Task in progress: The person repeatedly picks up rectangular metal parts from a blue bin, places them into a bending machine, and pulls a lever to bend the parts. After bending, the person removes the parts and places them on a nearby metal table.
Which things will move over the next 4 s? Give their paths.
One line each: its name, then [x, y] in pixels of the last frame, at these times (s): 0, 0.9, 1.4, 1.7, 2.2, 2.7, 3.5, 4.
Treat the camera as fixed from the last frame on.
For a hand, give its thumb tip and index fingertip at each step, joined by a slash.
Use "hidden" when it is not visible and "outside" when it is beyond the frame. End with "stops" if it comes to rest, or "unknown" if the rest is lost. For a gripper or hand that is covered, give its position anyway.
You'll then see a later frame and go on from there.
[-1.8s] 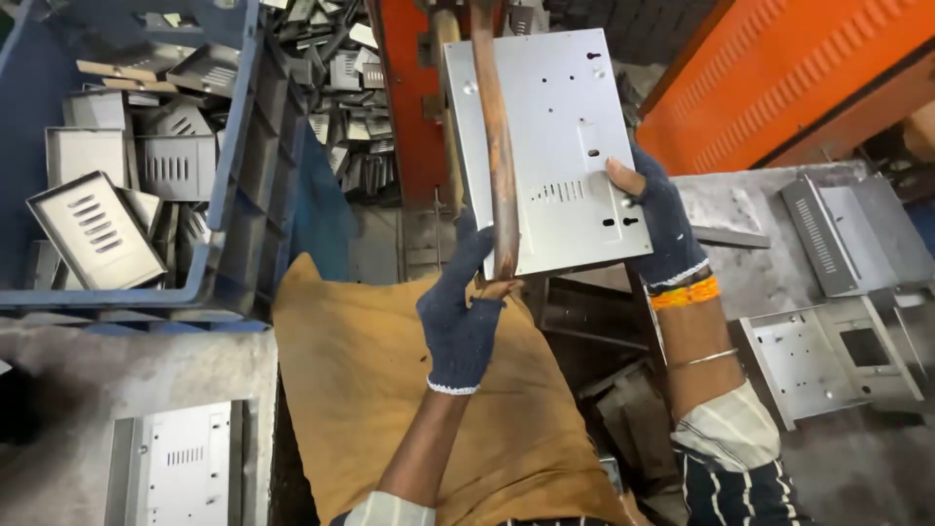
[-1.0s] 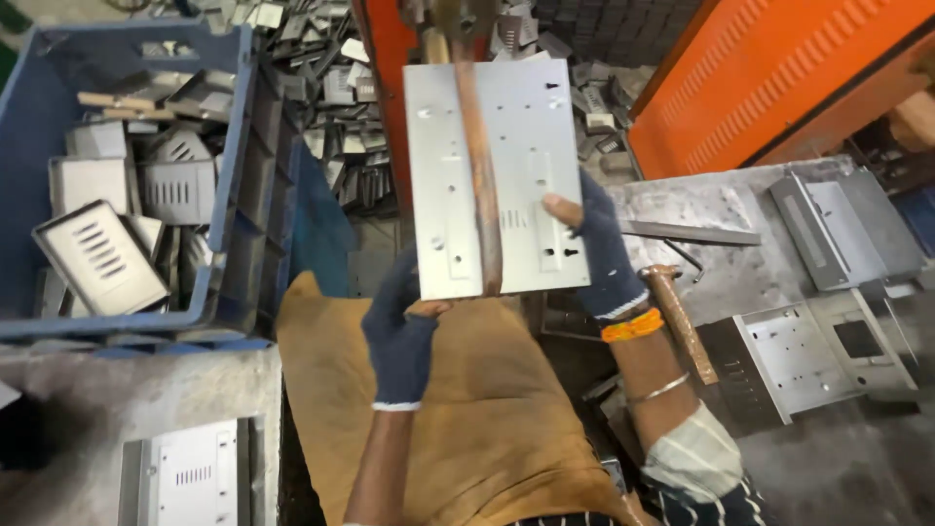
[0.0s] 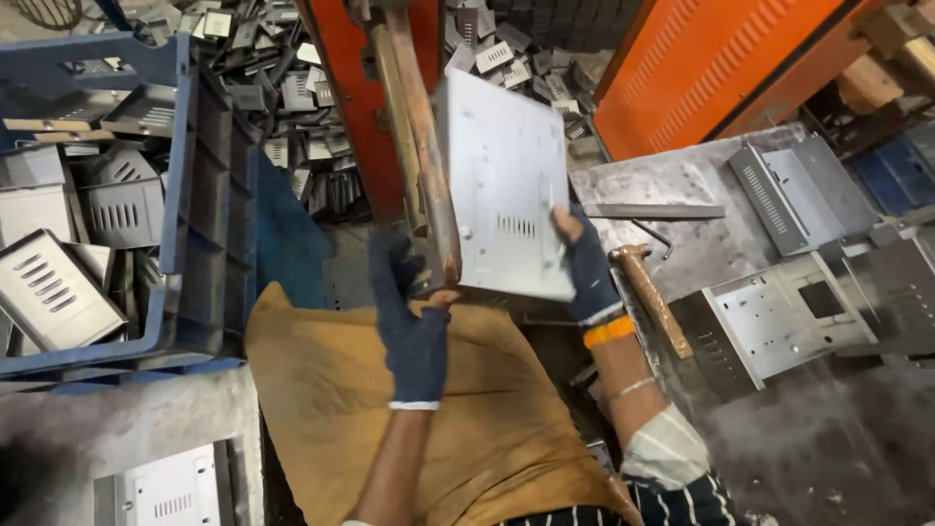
perforated sheet metal chassis: [507, 187] [562, 230] [565, 222] [551, 222] [486, 323] [449, 351] [356, 251] [354, 229]
left hand: [440, 286]/[385, 243] [463, 296]/[417, 209] [466, 296]/[431, 221] [451, 283]/[431, 225] [309, 369]/[358, 327] [393, 381]/[392, 365] [426, 246]/[399, 254] [428, 246]/[413, 239]
right hand: [550, 215]/[541, 197] [491, 232]/[521, 257] [496, 252]/[524, 255] [482, 232]/[509, 249] [515, 306]/[529, 342] [546, 314]/[536, 347] [464, 303]/[483, 217] [473, 294]/[480, 222]

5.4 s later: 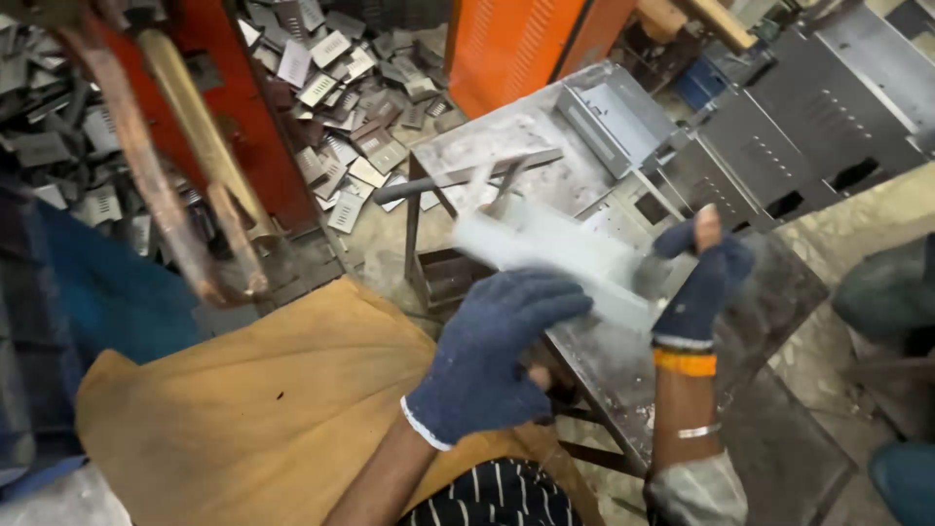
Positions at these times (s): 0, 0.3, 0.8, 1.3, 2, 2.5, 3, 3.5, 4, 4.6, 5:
perforated sheet metal chassis: [555, 263] [614, 219] stops
perforated sheet metal chassis: outside outside outside outside outside [64, 458] [29, 405] outside [344, 138] [277, 245] [266, 253]
louvered metal side panel: outside outside outside outside outside outside outside outside [139, 372] [271, 348] [272, 334]
left hand: [544, 370]/[576, 301] [470, 308]/[516, 246] [296, 357]/[340, 282] outside outside outside outside outside [139, 364]/[184, 314] [222, 353]/[281, 355] [207, 323]/[266, 305]
right hand: [691, 212]/[660, 237] [709, 231]/[704, 256] [505, 247]/[525, 258] outside/[227, 508] outside [203, 431]/[194, 396] [146, 419]/[182, 367] [45, 414]/[104, 364] [401, 161]/[399, 119] [341, 308]/[346, 273] [329, 312]/[333, 274]

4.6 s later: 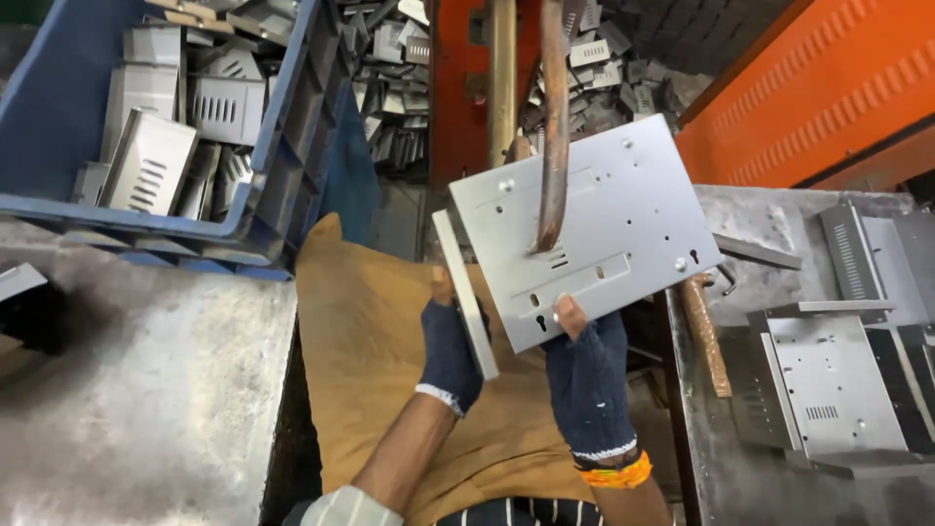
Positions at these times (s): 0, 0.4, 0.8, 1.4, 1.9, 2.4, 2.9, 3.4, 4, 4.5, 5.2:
perforated sheet metal chassis: [584, 231] [579, 234] [591, 222] [660, 189] [665, 141] [639, 129] [637, 123] [645, 131] [658, 134] [642, 137] [648, 116]
louvered metal side panel: [465, 292] [475, 283] [479, 264] [500, 220] [507, 182] [505, 169] [505, 175] [533, 216] [569, 269] [571, 273] hidden
left hand: [433, 273]/[465, 302] [444, 244]/[478, 255] [463, 252]/[467, 230] [527, 250]/[482, 178] [544, 270]/[483, 151] [542, 260]/[485, 144] [542, 263]/[482, 138] [453, 216]/[475, 164] [502, 225]/[520, 198] [502, 230]/[517, 211] [515, 236]/[522, 211]
right hand: [572, 305]/[577, 276] [566, 303]/[572, 271] [569, 299]/[576, 266] [591, 266]/[587, 233] [583, 234]/[586, 209] [593, 218]/[589, 199] [589, 214]/[594, 193] [593, 228]/[598, 197] [651, 205]/[639, 178] [649, 210]/[650, 179] [657, 182]/[648, 151]

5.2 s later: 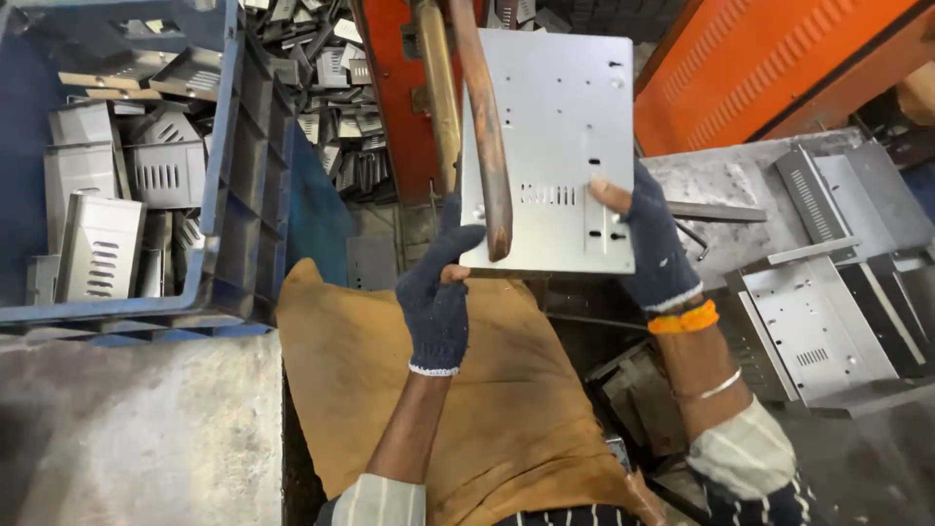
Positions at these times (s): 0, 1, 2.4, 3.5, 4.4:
perforated sheet metal chassis: [548, 153] [505, 147] [461, 160] [567, 306] [577, 317]
louvered metal side panel: hidden hidden hidden [563, 357] [579, 329]
hammer: [682, 304] [682, 304] [682, 304] [669, 270] [741, 329]
left hand: [467, 262]/[469, 235] [474, 275]/[430, 224] [395, 279]/[383, 249] [559, 316]/[556, 313] [569, 284]/[571, 290]
right hand: [596, 185]/[584, 150] [562, 164]/[546, 143] [528, 186]/[513, 159] [656, 278]/[677, 272] [748, 300]/[703, 300]

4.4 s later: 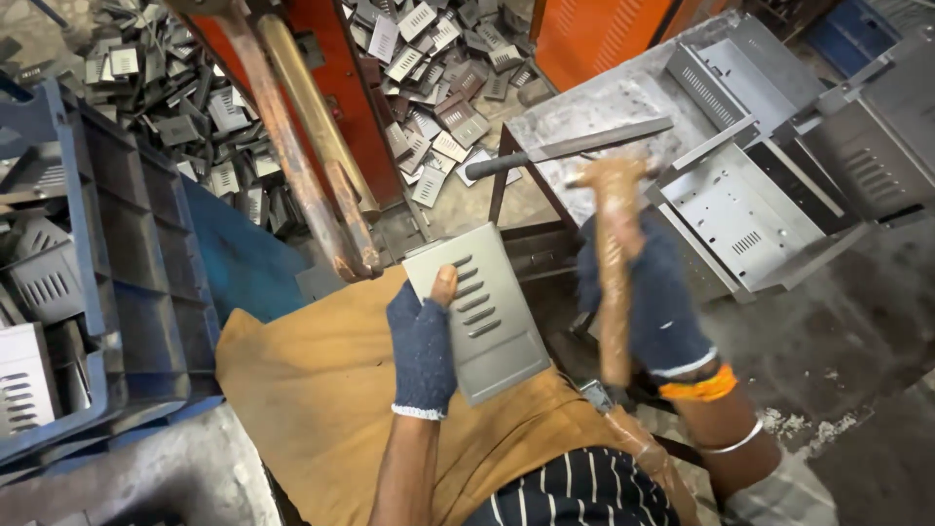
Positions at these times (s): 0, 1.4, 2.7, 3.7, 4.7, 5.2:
perforated sheet metal chassis: [470, 300] [452, 323] [430, 194] [403, 313] [421, 326] [252, 293]
louvered metal side panel: [476, 311] [436, 385] [323, 257] [337, 357] [419, 329] [388, 265]
hammer: [615, 263] [606, 216] stops
left hand: [446, 271]/[460, 273] [411, 350]/[421, 339] [345, 288]/[297, 201] [238, 375]/[281, 323] [327, 353]/[340, 363] [325, 259]/[306, 277]
right hand: [611, 232]/[582, 242] [427, 269]/[463, 288] [366, 211]/[403, 223] [395, 269]/[437, 293] [490, 273]/[466, 267] [424, 286]/[417, 215]

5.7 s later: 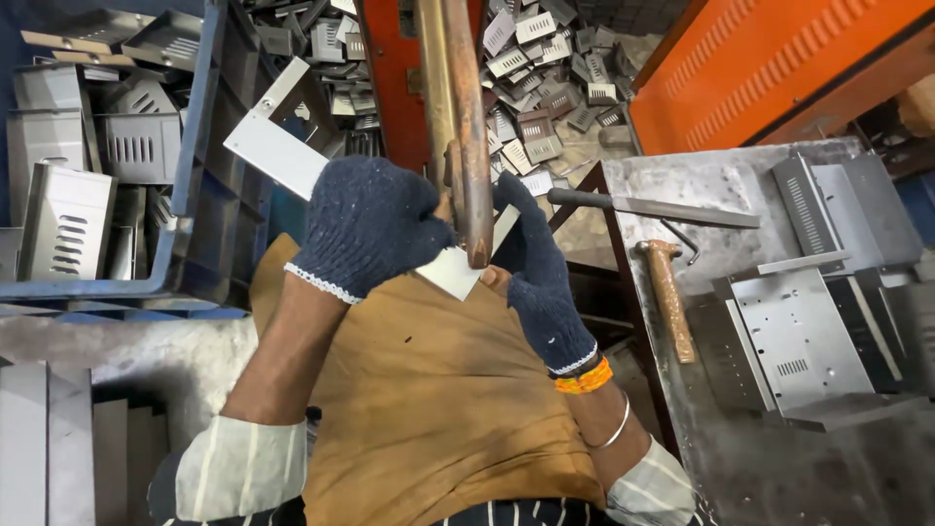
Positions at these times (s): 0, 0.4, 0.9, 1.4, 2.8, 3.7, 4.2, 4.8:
perforated sheet metal chassis: [358, 205] [356, 194] [383, 190] [380, 306] [914, 363] hidden hidden hidden
louvered metal side panel: [497, 238] [497, 232] [507, 225] [507, 307] [792, 350] hidden hidden hidden
perforated sheet metal chassis: outside outside outside outside hidden outside [65, 443] [171, 384]
stack of sheet metal chassis: [76, 446] [76, 446] [76, 446] [76, 446] [76, 446] [76, 446] [136, 507] outside
left hand: [438, 227]/[415, 223] [441, 231]/[421, 223] [462, 204]/[439, 196] [467, 309]/[439, 306] [696, 373]/[686, 366] [29, 432]/outside [125, 401]/[65, 433] [113, 406]/[81, 353]
right hand: [479, 275]/[507, 183] [484, 267]/[503, 189] [509, 226]/[516, 159] [504, 338]/[531, 237] [772, 339]/[819, 327] [302, 456]/[299, 445] [230, 466]/[224, 448] [246, 401]/[227, 350]

